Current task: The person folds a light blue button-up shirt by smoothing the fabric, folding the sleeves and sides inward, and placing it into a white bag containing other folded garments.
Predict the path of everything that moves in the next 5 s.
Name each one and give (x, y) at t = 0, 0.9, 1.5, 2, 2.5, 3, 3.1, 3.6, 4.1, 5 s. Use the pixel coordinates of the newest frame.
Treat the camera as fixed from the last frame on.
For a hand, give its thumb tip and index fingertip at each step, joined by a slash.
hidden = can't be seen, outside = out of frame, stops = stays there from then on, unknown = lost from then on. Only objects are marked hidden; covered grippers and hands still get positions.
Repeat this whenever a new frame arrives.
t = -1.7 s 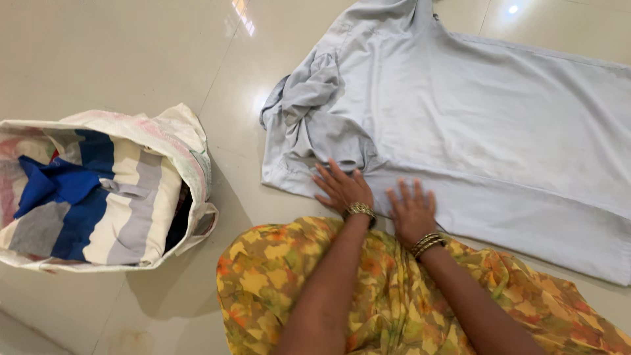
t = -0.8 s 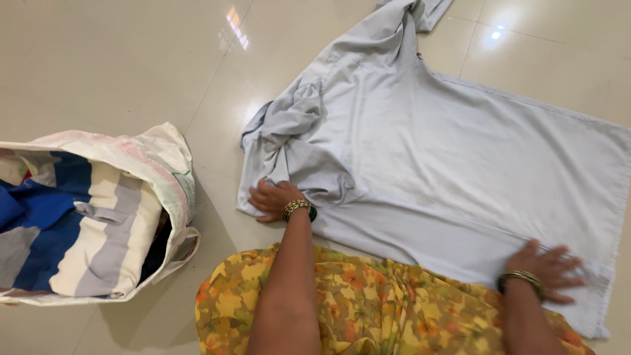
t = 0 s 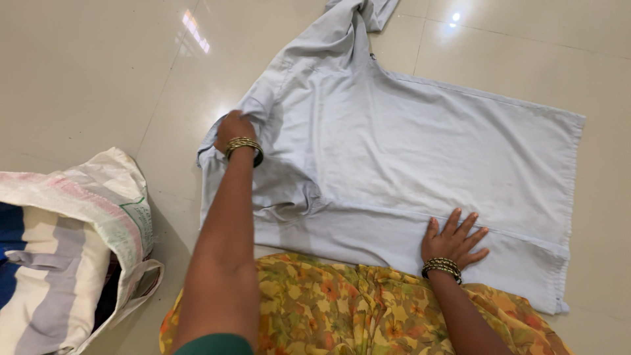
light blue button-up shirt: (386, 168) (402, 172) (404, 176) (399, 177) (386, 181) (392, 186) (393, 186) (390, 186) (389, 174) (389, 169)
left hand: (244, 117)/(242, 118) (322, 178)/(322, 168) (367, 223)/(376, 227) (357, 203)/(369, 200) (393, 270)/(395, 224) (405, 256)/(406, 243) (403, 263)/(406, 240) (325, 215)/(317, 206) (332, 177)/(306, 160) (298, 160)/(316, 172)
right hand: (435, 222)/(461, 210) (362, 269)/(364, 248) (415, 236)/(397, 220) (412, 240)/(415, 224) (428, 223)/(442, 193) (410, 256)/(420, 235) (424, 260)/(432, 247) (555, 79)/(575, 90) (556, 35)/(573, 34) (600, 88)/(611, 76)

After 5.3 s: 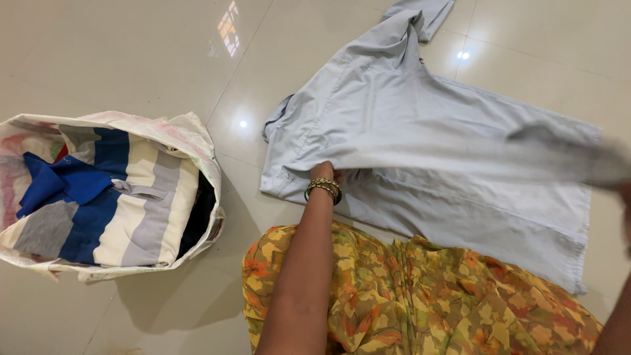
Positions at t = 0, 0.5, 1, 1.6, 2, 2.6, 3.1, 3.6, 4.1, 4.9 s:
left hand: (331, 166)/(335, 164) (320, 163)/(318, 169) (305, 161)/(304, 174) (289, 165)/(273, 167) (355, 196)/(345, 185) (400, 188)/(406, 180) (358, 175)/(341, 153) (404, 188)/(397, 166) (335, 165)/(321, 146) (376, 199)/(364, 176)
right hand: (588, 206)/(595, 198) (514, 243)/(515, 229) (523, 237)/(519, 230) (504, 235)/(539, 220) (444, 233)/(469, 212) (422, 195)/(422, 188) (420, 205)/(439, 189) (386, 197)/(393, 181) (449, 200)/(471, 190) (434, 216)/(451, 197)

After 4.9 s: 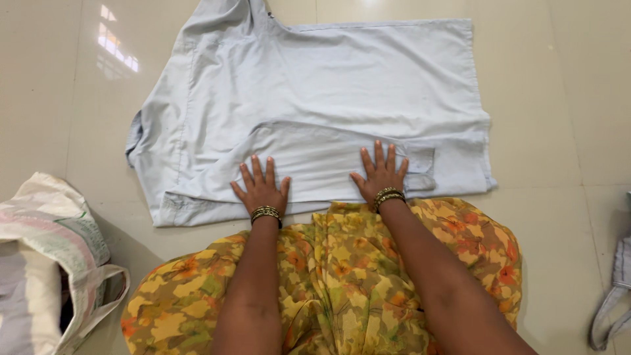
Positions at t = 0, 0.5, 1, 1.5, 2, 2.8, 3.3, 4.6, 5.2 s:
left hand: (288, 178)/(269, 158) (318, 181)/(311, 156) (257, 161)/(235, 140) (215, 161)/(198, 141) (202, 149)/(199, 139) (239, 144)/(224, 124) (253, 139)/(249, 119) (210, 91)/(206, 78) (244, 94)/(226, 78)
right hand: (352, 173)/(364, 148) (336, 182)/(336, 159) (314, 170)/(320, 145) (278, 193)/(271, 170) (278, 193)/(272, 169) (280, 193)/(275, 169) (282, 179)/(276, 166) (259, 98)/(256, 83) (317, 92)/(323, 71)

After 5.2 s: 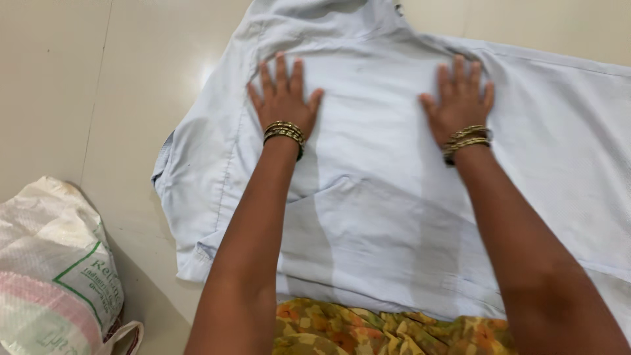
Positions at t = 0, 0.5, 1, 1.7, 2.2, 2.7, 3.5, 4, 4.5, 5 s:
light blue button-up shirt: (409, 170) (409, 170) (409, 170) (409, 170) (416, 182) (384, 190) (415, 216) (422, 203) (407, 204) (405, 213)
left hand: (321, 89)/(298, 60) (410, 123)/(394, 85) (445, 149)/(436, 108) (452, 89)/(443, 46) (369, 20)/outside unknown
right hand: (422, 96)/(439, 65) (482, 124)/(508, 96) (514, 180)/(546, 150) (538, 99)/(566, 68) outside outside (630, 197)/(630, 193) outside outside outside

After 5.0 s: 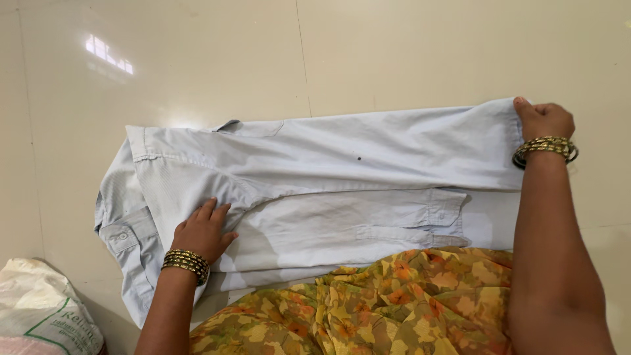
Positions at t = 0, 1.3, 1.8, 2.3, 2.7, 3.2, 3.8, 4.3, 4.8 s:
light blue button-up shirt: (315, 195) (348, 191) (338, 197) (336, 188) (336, 180) stops
left hand: (234, 237)/(226, 205) (249, 217)/(249, 213) (160, 165)/(148, 160) (138, 167)/(137, 170) (219, 147)/(222, 130) (196, 142)/(173, 123) (236, 135)/(213, 118) (320, 161)/(299, 134) (360, 140)/(346, 108)
right hand: (519, 103)/(530, 117) (511, 110)/(509, 99) (408, 149)/(413, 137) (397, 143)/(408, 124) (263, 148)/(256, 141) (255, 148)/(264, 120) (351, 123)/(369, 97) (408, 142)/(425, 113) (383, 116)/(390, 86)

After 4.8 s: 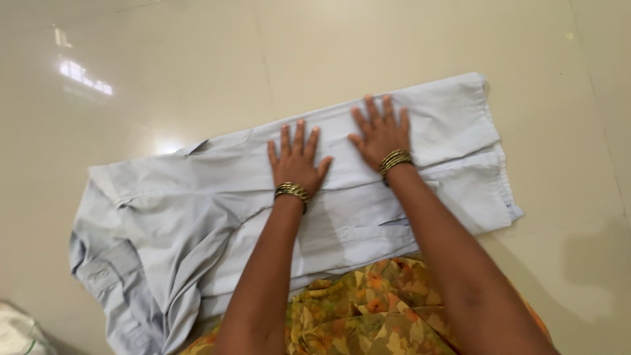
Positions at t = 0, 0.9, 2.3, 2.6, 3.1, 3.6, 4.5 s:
light blue button-up shirt: (298, 199) (298, 199) (298, 199) (326, 215) (314, 207) (320, 199) (323, 211)
left hand: (329, 159)/(315, 129) (366, 170)/(350, 140) (281, 233)/(268, 204) (212, 236)/(197, 221) (167, 238)/(153, 248) (191, 218)/(191, 220) (208, 220)/(205, 213)
right hand: (352, 135)/(357, 106) (439, 143)/(465, 119) (438, 187)/(451, 160) (400, 219)/(400, 195) (352, 275)/(340, 247) (355, 275)/(352, 263) (363, 278)/(368, 272)

